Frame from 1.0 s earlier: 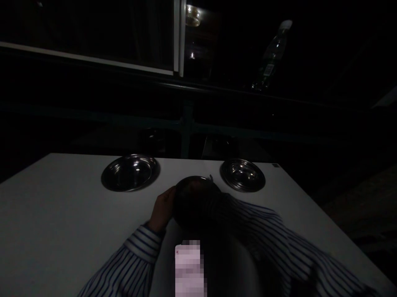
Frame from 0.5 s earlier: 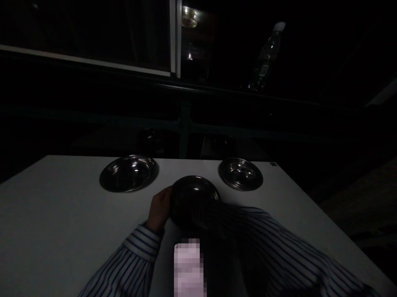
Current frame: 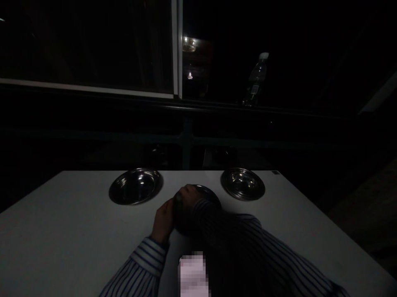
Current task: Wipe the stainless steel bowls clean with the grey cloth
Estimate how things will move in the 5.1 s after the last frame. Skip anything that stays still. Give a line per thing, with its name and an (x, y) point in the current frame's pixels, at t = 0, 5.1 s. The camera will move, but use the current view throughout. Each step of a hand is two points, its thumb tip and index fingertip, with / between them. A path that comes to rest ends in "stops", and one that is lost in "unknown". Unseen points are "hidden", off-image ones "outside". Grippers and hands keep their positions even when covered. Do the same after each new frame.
grey cloth: (179, 202) (165, 209)
left hand: (174, 200)/(180, 201) (159, 203)/(171, 211)
right hand: (179, 199)/(181, 193) (162, 217)/(163, 212)

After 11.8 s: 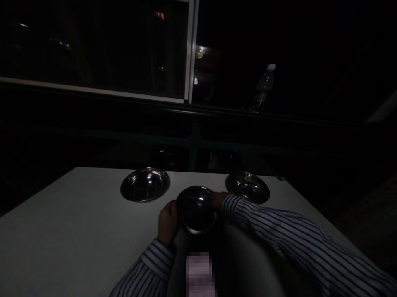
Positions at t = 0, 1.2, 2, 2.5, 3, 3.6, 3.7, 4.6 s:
stainless steel bowl: (197, 210) (195, 207) (197, 204) (197, 205) (199, 207) (200, 200) (200, 196) (203, 189)
grey cloth: hidden (186, 190) (228, 192) (247, 241) (251, 239) stops
left hand: (177, 202)/(182, 206) (172, 201)/(179, 210) (178, 206)/(179, 204) (180, 212)/(180, 206) (181, 213)/(178, 203) (185, 203)/(184, 196) (187, 200)/(186, 194) (192, 186)/(191, 184)

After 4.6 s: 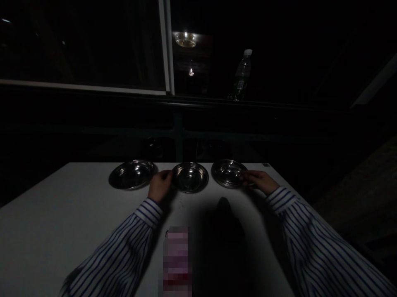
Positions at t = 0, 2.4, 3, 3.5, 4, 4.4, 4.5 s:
stainless steel bowl: (230, 173) (228, 163) (198, 164) (192, 173) (192, 177) (191, 179) (189, 179)
left hand: (172, 173)/(173, 172) (212, 154)/(210, 152) (180, 159)/(178, 157) unknown
right hand: (244, 177)/(240, 174) (249, 157)/(246, 160) (215, 157)/(214, 160) (205, 165)/(205, 169) (204, 169)/(205, 171) (206, 170)/(207, 172) (205, 171)/(206, 175)

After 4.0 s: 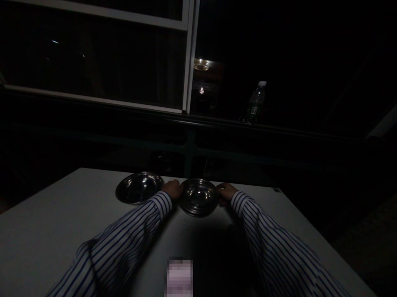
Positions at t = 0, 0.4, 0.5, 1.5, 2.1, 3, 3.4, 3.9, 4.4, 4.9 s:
stainless steel bowl: (199, 196) (198, 198) (196, 198) (237, 194) (242, 194) stops
grey cloth: (233, 244) (233, 244) (233, 244) (233, 244) (233, 244) (221, 239) (222, 241) (223, 255) (223, 255) hidden
right hand: (213, 188)/(214, 191) (214, 190)/(215, 193) (214, 191)/(214, 195) (251, 190)/(250, 194) (262, 192)/(260, 190) (226, 235)/(226, 237) (234, 243)/(231, 234) (225, 220)/(222, 214) (171, 202)/(170, 203) (135, 205)/(138, 205)

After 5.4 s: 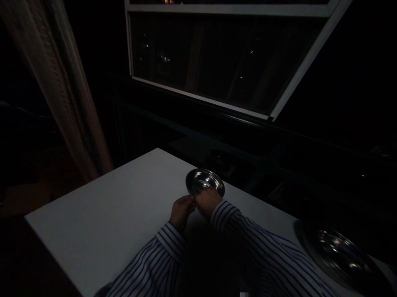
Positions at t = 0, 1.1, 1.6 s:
left hand: (195, 197)/(197, 199) (186, 187)/(187, 183) (186, 186)/(185, 182)
right hand: (196, 202)/(198, 201) (198, 195)/(195, 192) (220, 181)/(220, 183)

